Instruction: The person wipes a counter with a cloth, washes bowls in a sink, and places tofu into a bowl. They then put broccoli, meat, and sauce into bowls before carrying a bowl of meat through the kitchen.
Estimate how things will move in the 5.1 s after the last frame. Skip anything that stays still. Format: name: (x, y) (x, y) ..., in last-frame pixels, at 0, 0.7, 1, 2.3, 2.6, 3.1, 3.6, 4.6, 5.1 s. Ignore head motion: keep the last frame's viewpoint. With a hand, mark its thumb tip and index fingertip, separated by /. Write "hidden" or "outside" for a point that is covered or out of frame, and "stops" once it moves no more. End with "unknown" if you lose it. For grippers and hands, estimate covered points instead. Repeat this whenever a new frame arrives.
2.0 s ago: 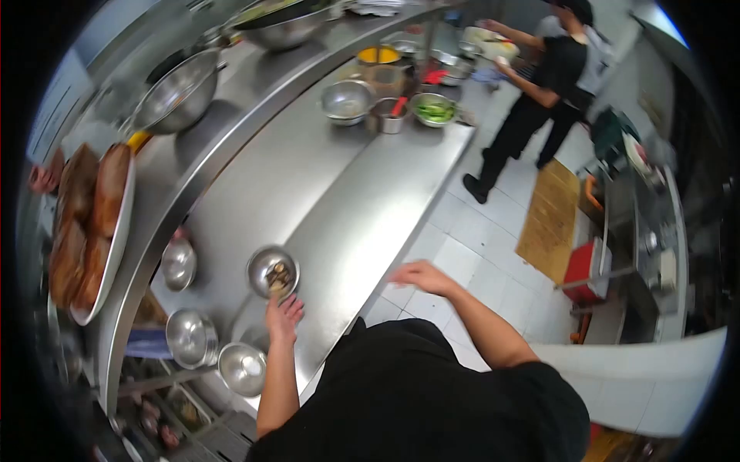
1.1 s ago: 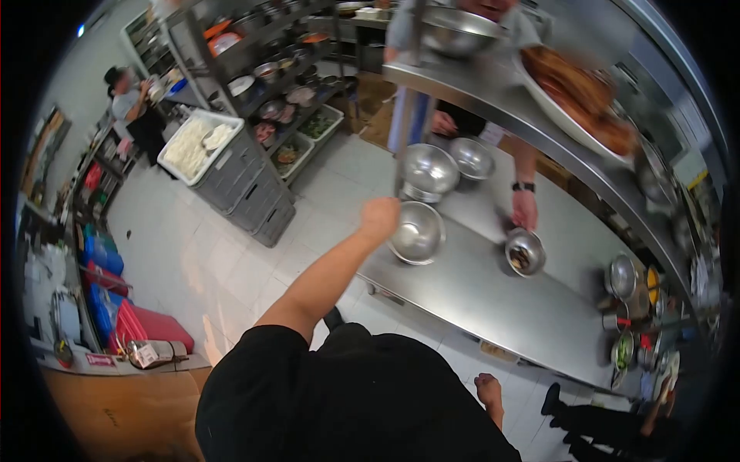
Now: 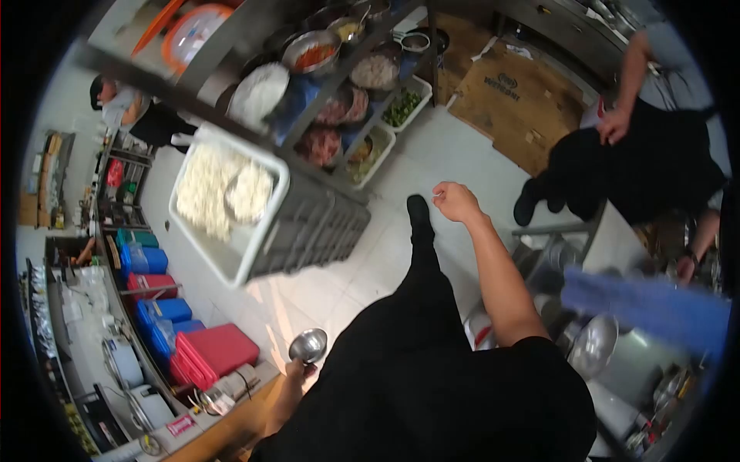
small steel mixing bowl: (308, 346) (354, 195) (354, 198) (389, 127) (397, 126) (392, 110) (396, 113) outside outside
left hand: (305, 354)/(308, 357) (342, 183)/(342, 191) (341, 186)/(342, 194) (379, 119)/(379, 124) (388, 115)/(389, 120) (384, 101)/(384, 106) (389, 102)/(390, 108) outside outside
right hand: (437, 199)/(439, 191) (387, 49)/(386, 46) (380, 48)/(381, 46) (394, 49)/(396, 50) (377, 48)/(379, 48) (395, 46)/(396, 47) (398, 43)/(398, 44) unknown

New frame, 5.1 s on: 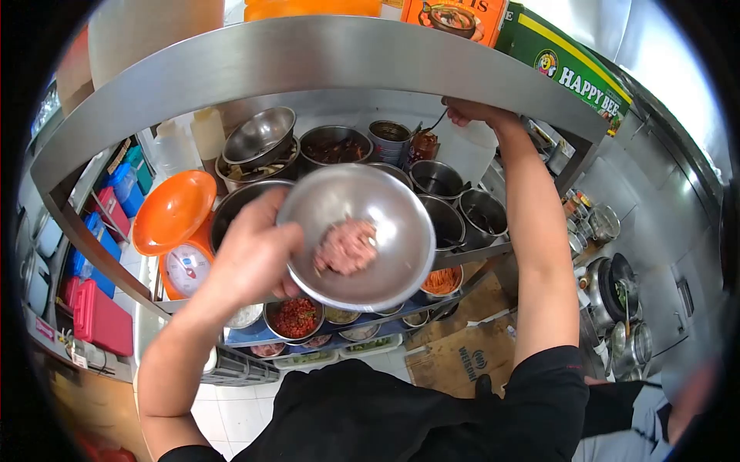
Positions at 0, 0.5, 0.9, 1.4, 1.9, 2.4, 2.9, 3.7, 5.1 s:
small steel mixing bowl: (356, 237) (348, 170) (353, 165) (395, 164) (412, 158) (419, 163) (406, 167) (221, 393) (142, 439)
metal sauce spoon: (434, 125) (435, 131) (434, 131) (446, 125) (452, 127) (453, 154) (455, 149) hidden hidden
left hand: (297, 236)/(307, 211) (302, 169)/(294, 152) (316, 159)/(312, 161) (368, 151)/(362, 164) (389, 147)/(388, 162) (386, 162)/(385, 164) (372, 163)/(372, 160) (190, 406)/(194, 381) (140, 457)/(139, 445)
right hand: (445, 97)/(449, 105) (448, 116)/(446, 115) (446, 110)/(449, 114) (474, 91)/(475, 104) (497, 108)/(490, 122) (487, 148)/(483, 148) (501, 149)/(499, 149) (361, 138)/(367, 126) (237, 234)/(235, 225)

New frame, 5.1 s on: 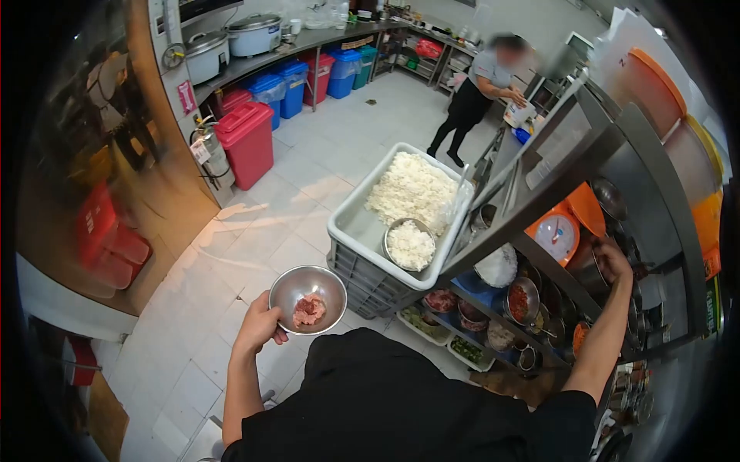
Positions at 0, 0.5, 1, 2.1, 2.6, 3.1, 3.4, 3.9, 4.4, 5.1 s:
small steel mixing bowl: (308, 299) (283, 291) (265, 286) (134, 383) outside hidden hidden hidden hidden hidden
left hand: (280, 314)/(285, 299) (257, 307)/(263, 292) (240, 300)/(246, 288) (139, 402)/(139, 403) outside unknown
right hand: (596, 251)/(593, 243) (596, 261)/(599, 253) (637, 270)/(643, 260) (84, 332)/(90, 332) (134, 318)/(135, 309) (104, 427)/(105, 428) unknown

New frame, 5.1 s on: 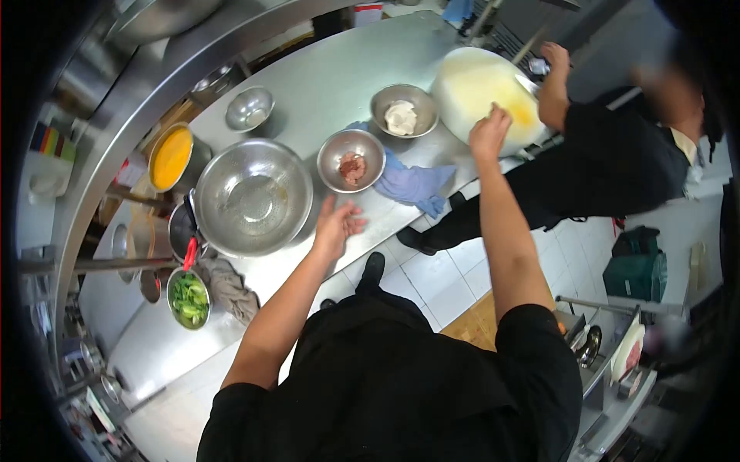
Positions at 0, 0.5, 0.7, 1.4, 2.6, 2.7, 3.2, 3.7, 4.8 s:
handful of dark mushroom pieces: (425, 195) (461, 145) hidden hidden hidden hidden hidden hidden hidden
handful of green vegetables: hidden hidden hidden hidden (359, 255) (349, 200) (345, 177) (345, 177) hidden
left hand: (351, 206)/(340, 199) (310, 356)/(312, 353) (331, 391)/(336, 392) (405, 390)/(403, 390) (371, 391)/(366, 390) (367, 391)/(363, 389) (377, 410)/(379, 409) (283, 438)/(285, 435) outside
right hand: (481, 119)/(494, 104) (378, 300)/(372, 288) (369, 299)/(366, 292) (316, 229)/(316, 218) (365, 258)/(358, 252) (357, 209)/(350, 200) (391, 207)/(401, 178) (264, 381)/(256, 371) (176, 418)/(175, 414)

